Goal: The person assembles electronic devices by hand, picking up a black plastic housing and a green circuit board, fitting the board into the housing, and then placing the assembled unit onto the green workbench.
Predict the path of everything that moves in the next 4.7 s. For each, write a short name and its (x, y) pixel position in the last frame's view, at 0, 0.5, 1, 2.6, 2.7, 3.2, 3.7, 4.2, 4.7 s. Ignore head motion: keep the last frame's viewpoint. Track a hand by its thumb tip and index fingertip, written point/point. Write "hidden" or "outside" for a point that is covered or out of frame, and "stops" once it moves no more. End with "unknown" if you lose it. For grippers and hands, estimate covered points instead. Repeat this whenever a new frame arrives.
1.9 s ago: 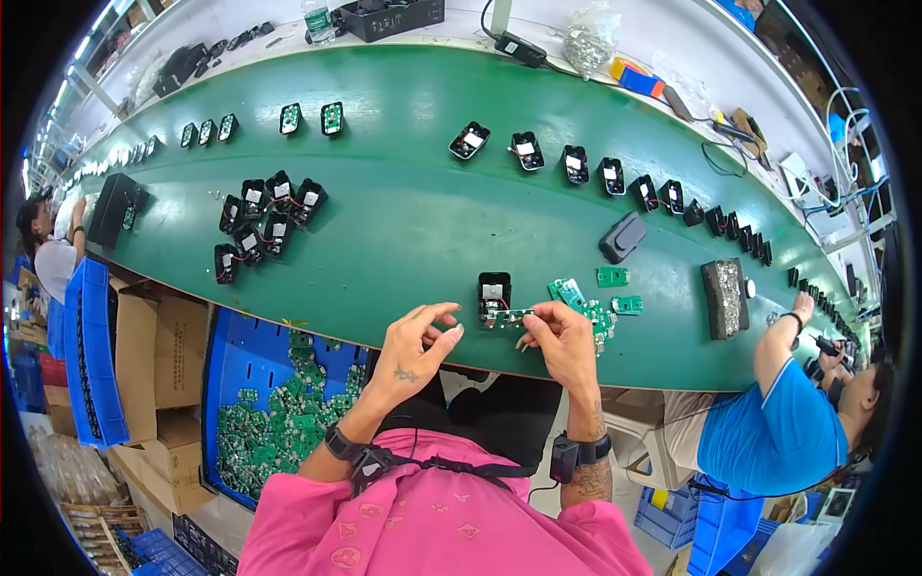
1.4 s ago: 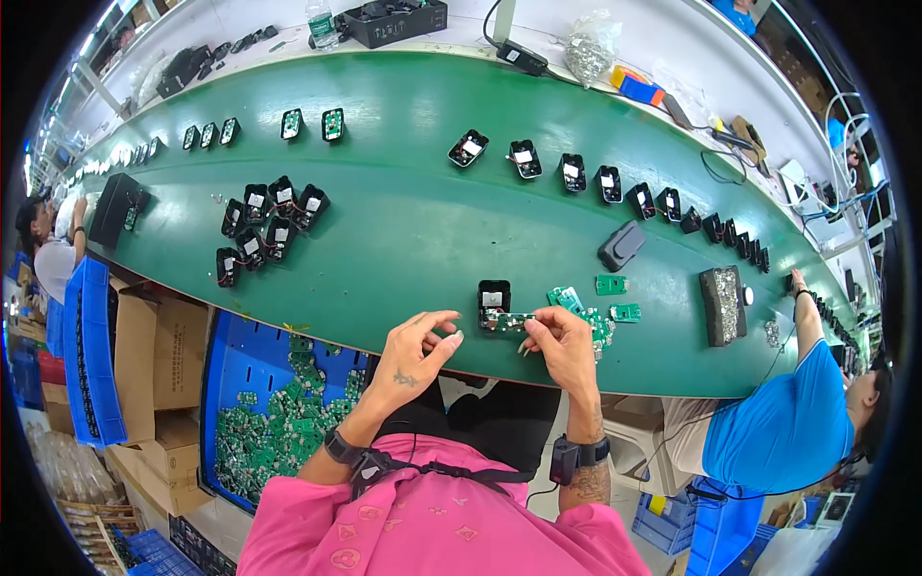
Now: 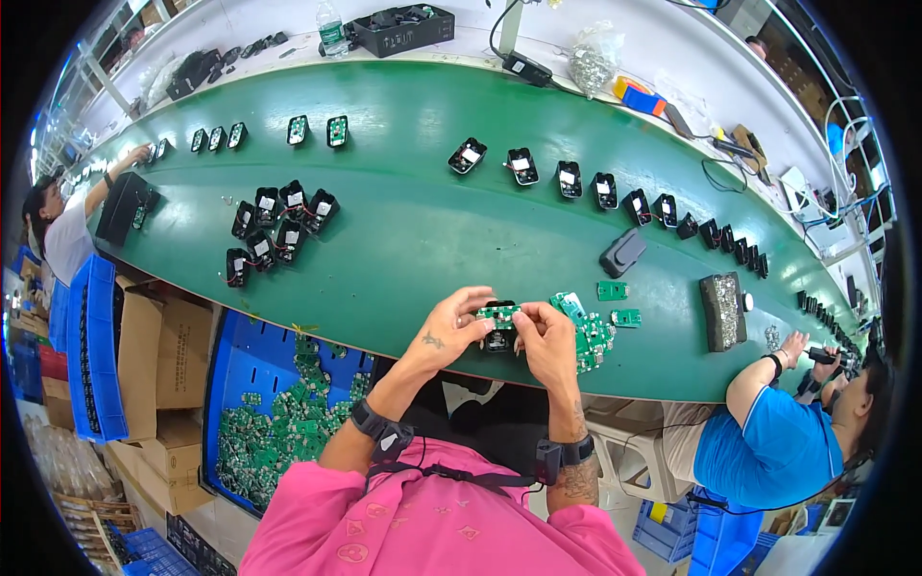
black plastic housing: (498, 325) (492, 327) (499, 328) (493, 317) (494, 318) (498, 325) (497, 336) (487, 337) (491, 360)
green circuit board: (498, 314) (499, 329) (498, 332) (500, 343) (500, 344) (507, 348) (498, 344) (490, 341) (506, 379)
left hand: (492, 331)/(497, 297) (487, 354)/(494, 298) (490, 345)/(499, 299) (487, 363)/(498, 306) (488, 361)/(500, 306) (488, 367)/(509, 315) (482, 371)/(517, 329) (483, 361)/(482, 306) (471, 350)/(492, 324)
right hand: (518, 315)/(518, 314) (517, 324)/(517, 322) (521, 333)/(527, 316) (516, 356)/(518, 349) (515, 359)/(518, 352) (519, 361)/(520, 357) (516, 364)/(520, 362) (526, 352)/(531, 346) (523, 388)/(533, 387)

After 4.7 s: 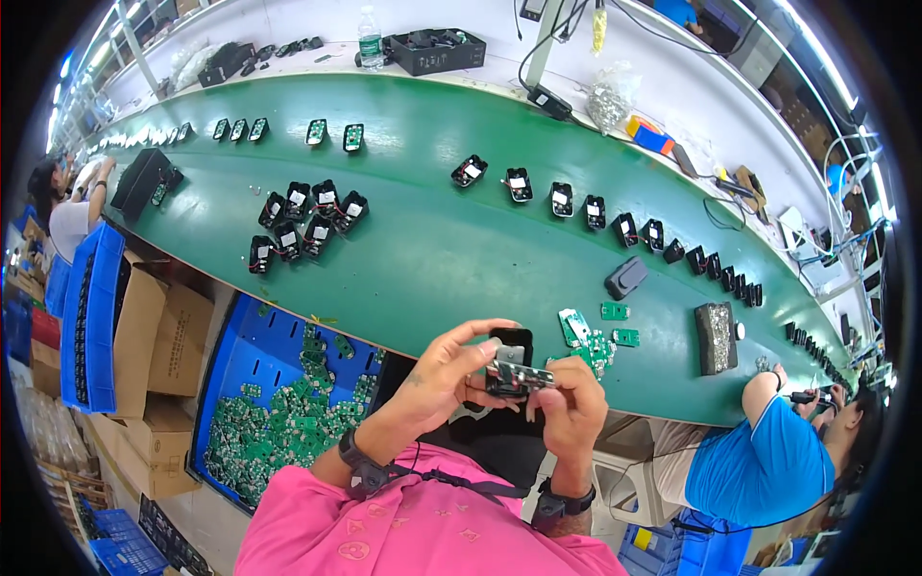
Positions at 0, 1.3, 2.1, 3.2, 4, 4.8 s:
black plastic housing: (509, 359) (524, 360) (526, 358) (527, 355) (497, 321) (404, 151)
green circuit board: (521, 376) (523, 367) (524, 359) (524, 351) (499, 317) (406, 150)
left hand: (493, 347)/(511, 327) (511, 369)/(523, 330) (513, 358)/(520, 326) (514, 349)/(521, 325) (490, 303)/(502, 307) (419, 169)/(402, 145)
right hand: (537, 384)/(546, 385) (532, 369)/(537, 379) (535, 362)/(541, 339) (533, 354)/(545, 321) (518, 316)/(503, 316) (484, 331)/(495, 306)

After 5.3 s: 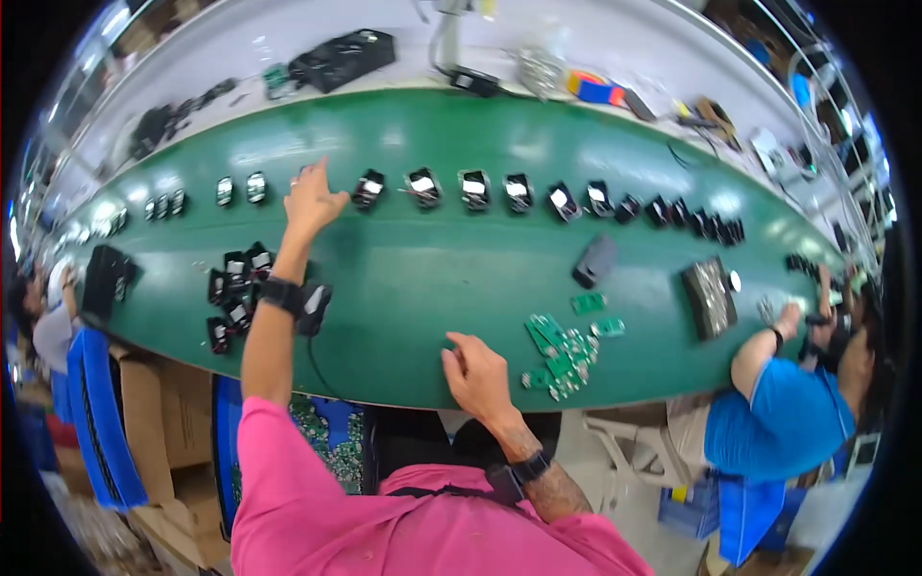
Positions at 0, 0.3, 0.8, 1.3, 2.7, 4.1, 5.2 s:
black plastic housing: (369, 189) (372, 194) (466, 327) (466, 327) (472, 329) (457, 354) (467, 362)
green circuit board: (588, 304) (588, 304) (590, 299) (488, 361) (470, 328) (464, 376) (480, 383)
left hand: (348, 196)/(326, 163) (377, 213)/(356, 193) (469, 356)/(444, 311) (484, 374)/(491, 384) (468, 344)/(476, 297) (457, 386)/(448, 337) (471, 392)/(468, 341)
right hand: (450, 353)/(454, 337) (542, 346)/(548, 335) (596, 318)/(607, 312) (494, 392)/(502, 375) (493, 319)/(495, 325) (487, 381)/(490, 380) (495, 383)/(498, 377)

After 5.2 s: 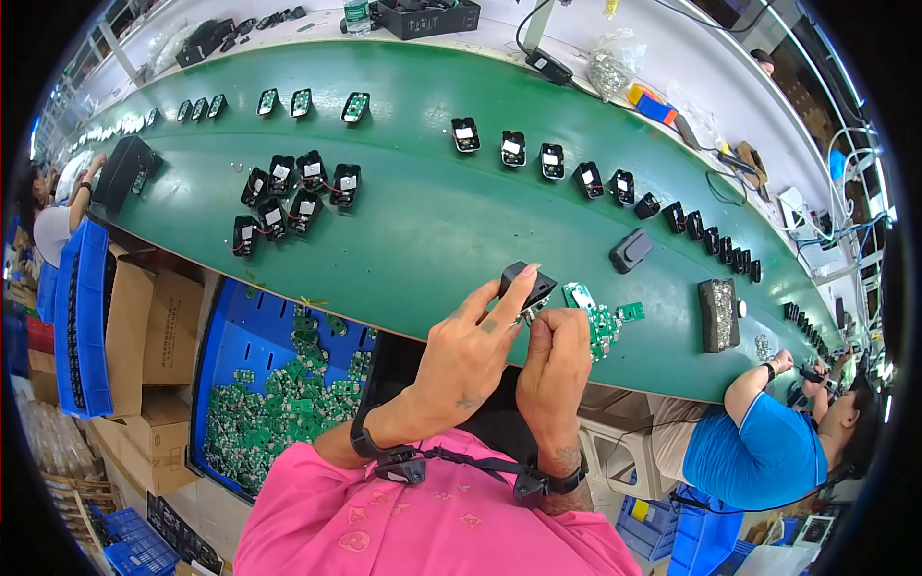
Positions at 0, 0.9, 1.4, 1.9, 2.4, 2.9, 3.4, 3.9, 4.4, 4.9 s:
black plastic housing: (527, 287) (502, 304) (509, 321) (506, 326) (508, 330) (527, 348) (530, 341) (524, 326) (516, 313) (517, 287)
green circuit board: (532, 312) (503, 319) (518, 341) (528, 354) (513, 344) (526, 354) (531, 344) (525, 324) (515, 313) (522, 287)
left hand: (513, 326)/(532, 266) (497, 331)/(503, 278) (503, 310)/(518, 291) (513, 329)/(522, 284) (499, 342)/(516, 295) (514, 354)/(529, 311) (514, 343)/(522, 305) (510, 331)/(517, 291) (506, 310)/(516, 278) (514, 258)/(504, 282)
right hand: (535, 323)/(540, 317) (528, 322)/(537, 322) (547, 342)/(546, 342) (562, 323)/(556, 343) (542, 338)/(539, 357) (538, 344)/(544, 355) (538, 342)/(541, 318) (534, 320)/(530, 294) (523, 303)/(510, 298) (526, 265)/(509, 293)

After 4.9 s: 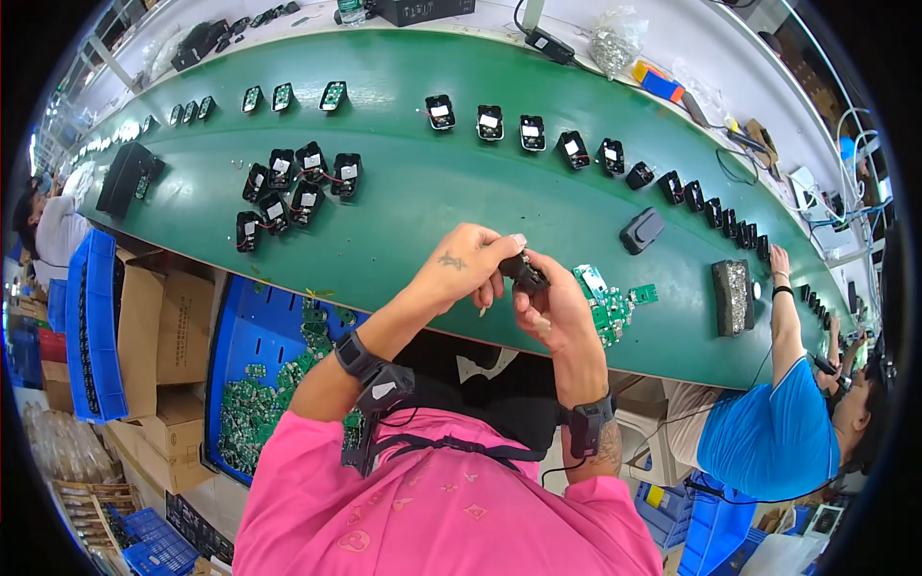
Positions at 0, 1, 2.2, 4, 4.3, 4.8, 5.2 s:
black plastic housing: (523, 271) (397, 91) (358, 92) stops
green circuit board: (529, 271) hidden (358, 90) stops
black plastic housing: (441, 112) (441, 112) (441, 112) (441, 112) (441, 112) (521, 277) (522, 268)
green circuit board: (643, 294) (643, 294) (587, 280) (507, 281) (526, 275) stops
left hand: (520, 241)/(512, 266) (394, 110)/(373, 93) (475, 299)/(463, 278) (471, 299)/(467, 287) (515, 292)/(509, 248) (515, 288)/(519, 254) (519, 292)/(523, 248)
right hand: (534, 248)/(516, 277) (495, 267)/(499, 265) (607, 290)/(601, 292) (521, 271)/(527, 273) (543, 269)/(551, 269) (541, 273)/(549, 269) (528, 291)/(533, 286)

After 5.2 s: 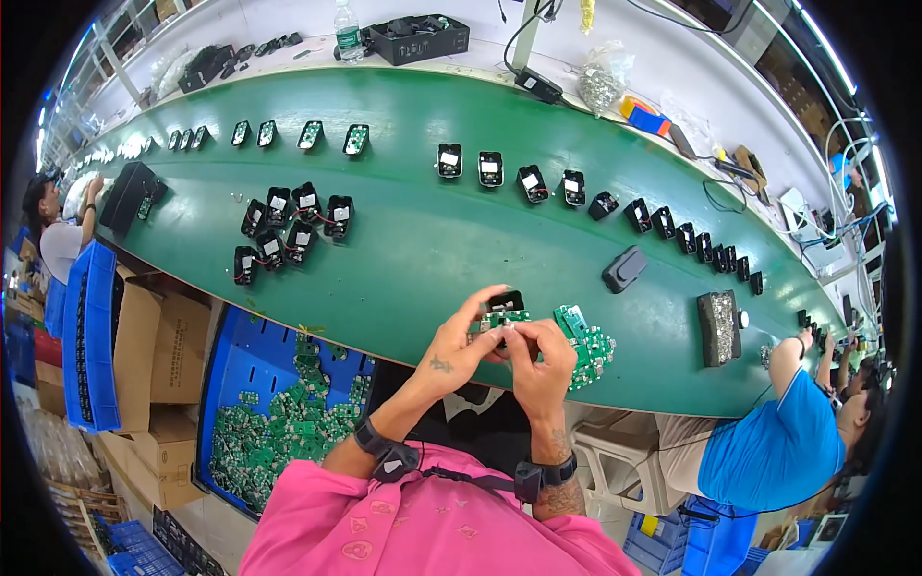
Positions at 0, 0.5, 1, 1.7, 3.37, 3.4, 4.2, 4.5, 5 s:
black plastic housing: (504, 310) (508, 318) (502, 319) (495, 330) (506, 346) (506, 347) (507, 358) (515, 373) (521, 403)
green circuit board: (504, 321) (512, 337) (515, 336) hidden (512, 364) (511, 363) (509, 350) (516, 362) (522, 383)
left hand: (500, 333)/(505, 290) (502, 348)/(504, 300) (492, 353)/(511, 308) (486, 368)/(516, 316) (497, 367)/(511, 316) (496, 365)/(510, 315) (500, 355)/(507, 313) (502, 363)/(515, 324) (506, 385)/(514, 346)
right hand: (509, 332)/(513, 327) (519, 349)/(519, 347) (517, 354)/(519, 352) (511, 357)/(513, 352) (532, 348)/(524, 359) (529, 352)/(522, 361) (528, 349)/(534, 345) (519, 356)/(520, 326) (529, 375)/(530, 340)

